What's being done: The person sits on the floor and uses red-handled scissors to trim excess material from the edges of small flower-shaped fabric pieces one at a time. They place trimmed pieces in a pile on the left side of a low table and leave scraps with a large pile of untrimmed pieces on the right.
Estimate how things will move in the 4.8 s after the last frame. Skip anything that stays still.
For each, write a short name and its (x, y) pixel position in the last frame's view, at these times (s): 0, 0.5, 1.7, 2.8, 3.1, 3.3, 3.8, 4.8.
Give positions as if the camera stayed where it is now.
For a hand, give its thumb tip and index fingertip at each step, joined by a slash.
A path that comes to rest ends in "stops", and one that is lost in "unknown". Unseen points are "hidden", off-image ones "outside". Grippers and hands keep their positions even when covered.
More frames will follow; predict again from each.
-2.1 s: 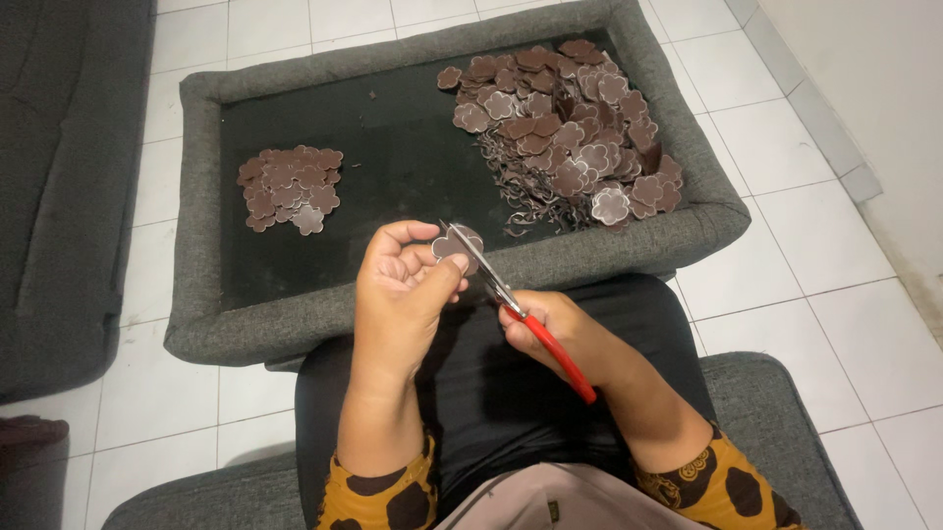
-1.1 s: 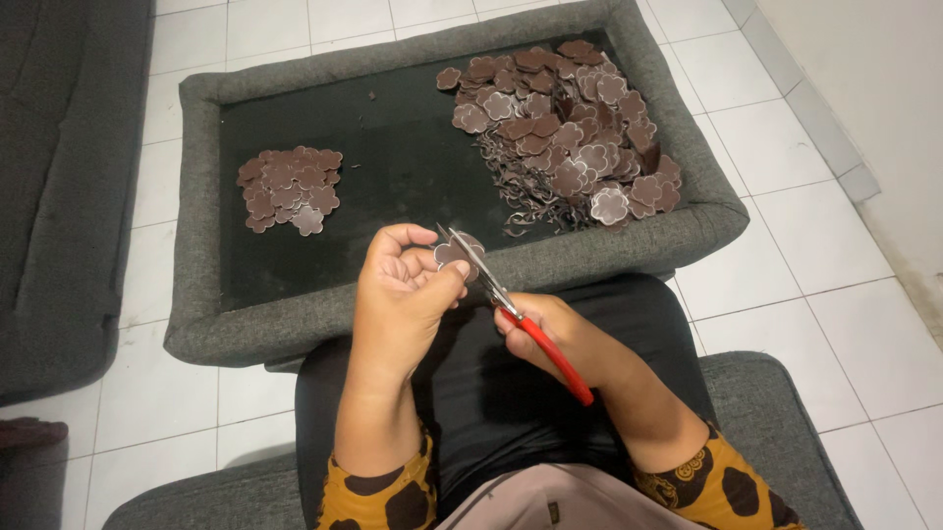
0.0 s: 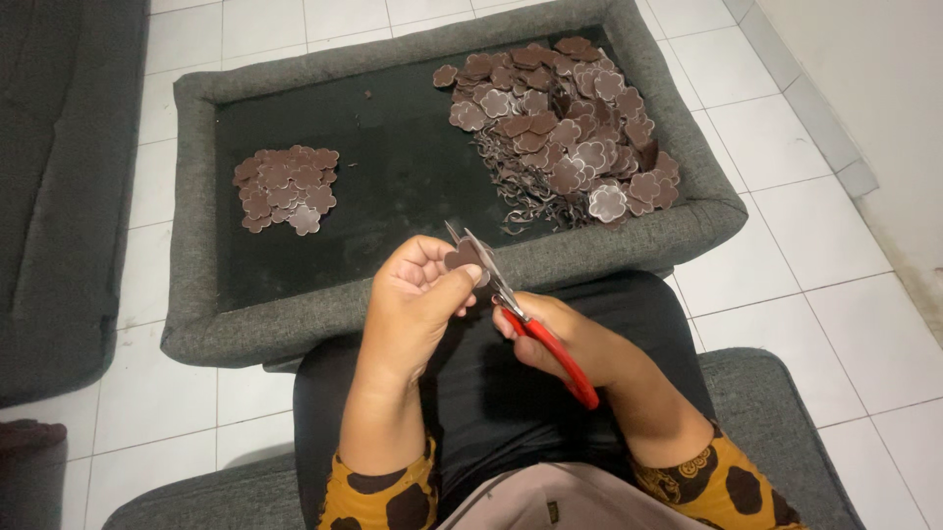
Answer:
red-handled scissors: (519, 314) (520, 310) (529, 305) (521, 301) (520, 298) (524, 292) (512, 310) (517, 311)
brown flower-shaped fabric piece: (467, 264) (478, 266) (489, 268) (480, 262) (469, 260) (462, 257) (461, 260) (464, 266)
left hand: (472, 268)/(462, 264) (480, 271)/(478, 269) (489, 266)/(484, 268) (478, 259)/(479, 260) (467, 256)/(468, 253) (461, 257)/(460, 247) (460, 260)/(463, 260) (464, 267)/(469, 267)
right hand: (516, 354)/(513, 339) (518, 344)/(496, 327) (524, 344)/(514, 331) (508, 317)/(515, 328) (510, 311)/(514, 329) (506, 311)/(510, 317) (505, 333)/(500, 332) (510, 337)/(511, 339)

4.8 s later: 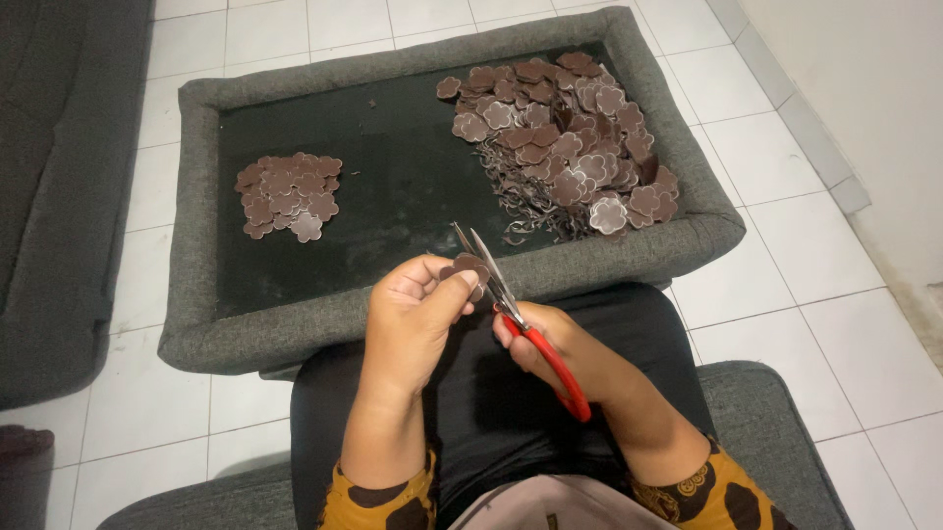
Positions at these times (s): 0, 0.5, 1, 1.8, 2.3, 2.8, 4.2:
left hand: (466, 276)/(471, 277) (465, 277)/(469, 278) (459, 273)/(460, 272) (466, 280)/(451, 262) (460, 276)/(438, 257) (466, 283)/(440, 260) (473, 280)/(472, 277)

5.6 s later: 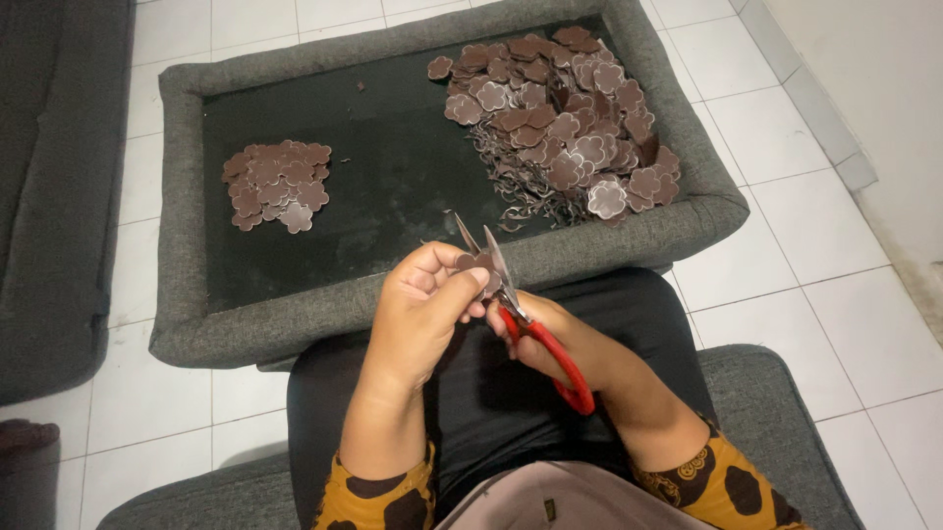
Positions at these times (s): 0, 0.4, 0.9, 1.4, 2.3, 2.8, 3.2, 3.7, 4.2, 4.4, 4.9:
left hand: (477, 272)/(477, 271) (478, 275)/(481, 274) (476, 275)/(479, 271) (481, 279)/(483, 277) (491, 269)/(486, 272) (482, 267)/(483, 262) (481, 260)/(487, 259) (473, 262)/(479, 259) (469, 264)/(471, 261) (464, 263)/(465, 261) (456, 259)/(459, 258)
right hand: (516, 348)/(499, 335) (524, 348)/(493, 328) (516, 355)/(522, 339) (517, 348)/(511, 338) (506, 314)/(509, 318) (508, 321)/(500, 315) (517, 335)/(504, 328) (512, 325)/(522, 331) (508, 323)/(519, 333) stops

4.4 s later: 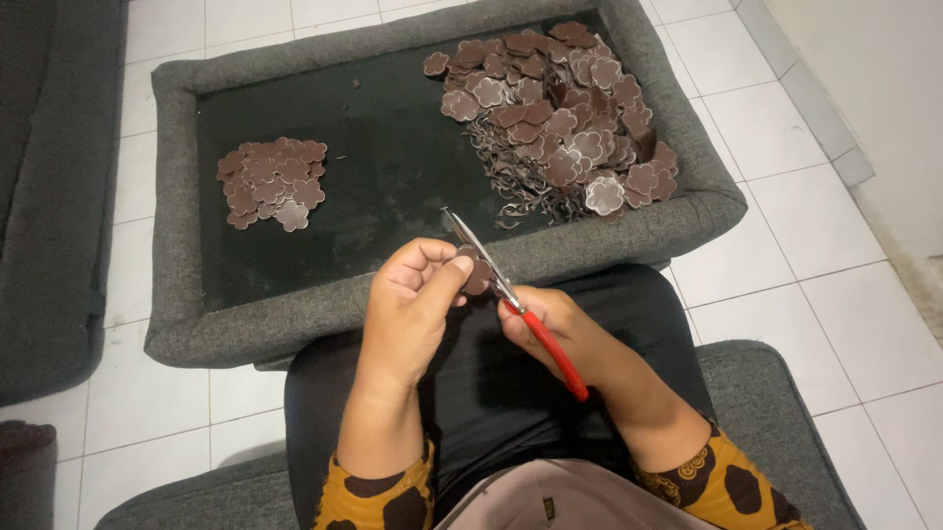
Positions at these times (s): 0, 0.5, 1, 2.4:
red-handled scissors: (516, 303) (513, 304) (511, 303) (524, 279)
brown flower-shaped fabric piece: (471, 269) (457, 270) (453, 268) (431, 246)
left hand: (461, 261)/(462, 258) (453, 257)/(456, 255) (450, 254)/(451, 254) (427, 247)/(440, 239)
right hand: (507, 323)/(516, 334) (501, 323)/(513, 334) (497, 319)/(515, 333) (516, 281)/(511, 308)

